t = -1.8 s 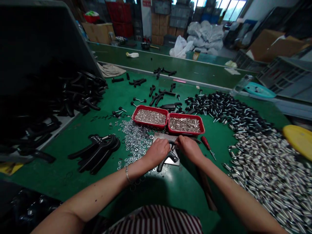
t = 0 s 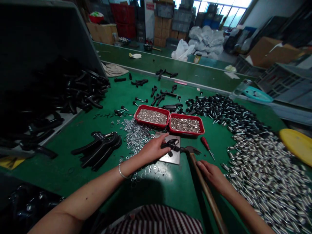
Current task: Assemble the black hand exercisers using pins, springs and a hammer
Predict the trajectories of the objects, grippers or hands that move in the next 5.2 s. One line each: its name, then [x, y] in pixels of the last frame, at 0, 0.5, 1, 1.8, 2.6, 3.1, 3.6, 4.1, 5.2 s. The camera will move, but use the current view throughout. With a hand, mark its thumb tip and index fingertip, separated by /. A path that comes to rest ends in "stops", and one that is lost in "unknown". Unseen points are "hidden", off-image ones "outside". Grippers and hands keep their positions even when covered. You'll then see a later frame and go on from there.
black hand exerciser: [170, 145] [167, 150] [168, 150] [167, 150] [166, 150] [167, 150] [166, 149] [166, 150] [168, 149]
wooden-handled claw hammer: [202, 180] [191, 179] stops
red-handled screwdriver: [207, 147] [209, 141] [179, 137] [179, 137] [182, 138] [181, 138] [174, 133] hidden hidden
left hand: [169, 148]/[170, 135] [165, 155]/[164, 144] [166, 151]/[164, 144] [164, 157]/[165, 143] [164, 157]/[164, 144] [164, 157]/[164, 144] [165, 157]/[164, 144] [147, 114]/[147, 116] [166, 144]/[164, 145]
right hand: [198, 162]/[197, 167] [207, 143]/[210, 144] [175, 138]/[175, 138] [175, 138]/[176, 138] [180, 138]/[180, 138] [178, 140]/[178, 140] [169, 139]/[168, 138] [202, 146]/[202, 142] [161, 115]/[159, 116]

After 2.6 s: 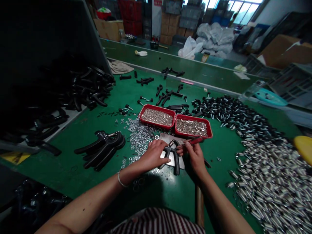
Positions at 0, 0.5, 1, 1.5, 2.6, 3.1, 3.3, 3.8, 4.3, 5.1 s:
wooden-handled claw hammer: [198, 192] [198, 192] [198, 192] [198, 192] [198, 192] [198, 192] [198, 192] [198, 192] [200, 199] [214, 186]
red-handled screwdriver: [191, 143] [189, 143] [183, 138] hidden hidden hidden [217, 154] stops
left hand: [169, 160]/[170, 147] [169, 160]/[170, 147] [170, 161]/[170, 147] [152, 115]/[153, 116] [172, 147]/[169, 147] [171, 149]/[170, 149] [171, 150]/[169, 149] [169, 146]/[169, 144] [157, 117]/[157, 118] [153, 113]/[154, 114]
right hand: [188, 142]/[187, 142] [186, 144]/[185, 143] [177, 143]/[175, 141] [211, 151]/[211, 147] [167, 116]/[166, 117] [189, 148]/[189, 149] [185, 149]/[185, 151] [173, 150]/[173, 150] [185, 156]/[184, 153] [208, 180]/[202, 176]

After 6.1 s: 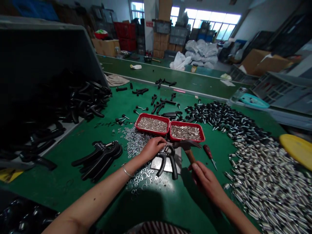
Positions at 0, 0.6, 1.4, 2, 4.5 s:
wooden-handled claw hammer: [197, 170] [197, 172] [190, 156] [194, 173] hidden
stack of black hand exercisers: [100, 159] [100, 159] [100, 159] [100, 159] outside
left hand: [166, 144]/[167, 144] [169, 145]/[168, 147] [167, 160]/[169, 156] [163, 166]/[162, 164] outside
right hand: [193, 165]/[190, 173] [192, 167]/[189, 174] [183, 150]/[185, 156] [193, 169]/[191, 171] outside

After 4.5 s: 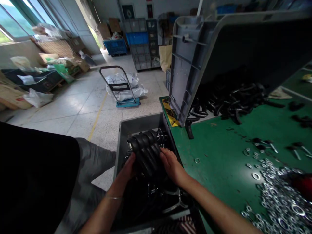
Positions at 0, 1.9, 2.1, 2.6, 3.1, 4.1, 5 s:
stack of black hand exercisers: [146, 153] [153, 133] [152, 134] [152, 133] [154, 133] [154, 133] hidden
left hand: [136, 151]/[146, 150] [157, 119]/[156, 124] [142, 126]/[144, 130] [157, 139]/[156, 138] [149, 141]/[149, 137] [141, 151]/[139, 147] outside
right hand: [161, 154]/[159, 147] [157, 137]/[159, 128] [157, 137]/[159, 129] [157, 137]/[158, 130] [163, 202]/[154, 191] [163, 216]/[156, 213] outside

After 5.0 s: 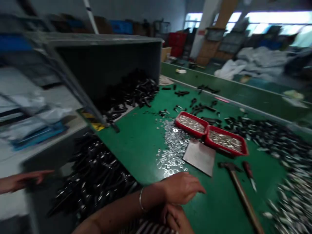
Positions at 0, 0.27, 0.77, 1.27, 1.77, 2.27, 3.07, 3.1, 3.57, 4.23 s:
steel coil spring: hidden hidden hidden hidden [214, 157] [200, 156] [206, 160] [206, 160] [206, 161] [205, 158]
left hand: [198, 193]/[206, 194] [209, 192]/[216, 196] [177, 137]/[178, 138] [176, 132]/[176, 132] [182, 137]/[182, 138] [187, 140]/[187, 141] [205, 154]/[202, 154] [205, 155]/[202, 154] [205, 157]/[204, 157] [205, 154]/[203, 155]
right hand: [166, 213]/[163, 223] [192, 206]/[186, 213] [239, 178]/[231, 174] unknown

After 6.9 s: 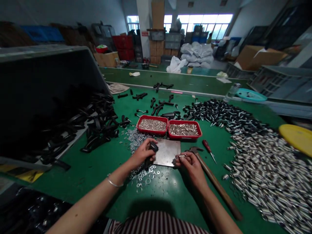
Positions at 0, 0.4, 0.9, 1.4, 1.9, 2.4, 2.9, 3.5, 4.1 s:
steel coil spring: [181, 157] [177, 153] [158, 152] [131, 143] [157, 138] [164, 140] [160, 136] [159, 137] [163, 143]
black plastic exerciser handle: [151, 153] [150, 160] [149, 171] [133, 157] [160, 150] [167, 153] [164, 149] [164, 150] [166, 161]
black-knobbed adjusting screw: hidden hidden hidden hidden hidden hidden hidden [217, 121] [175, 154]
right hand: [182, 157]/[183, 154] [176, 154]/[177, 152] [162, 151]/[160, 151] [150, 142]/[150, 142] [166, 143]/[164, 144] [170, 150]/[172, 148] [197, 136]/[193, 133] [210, 123]/[212, 120] [177, 157]/[174, 151]

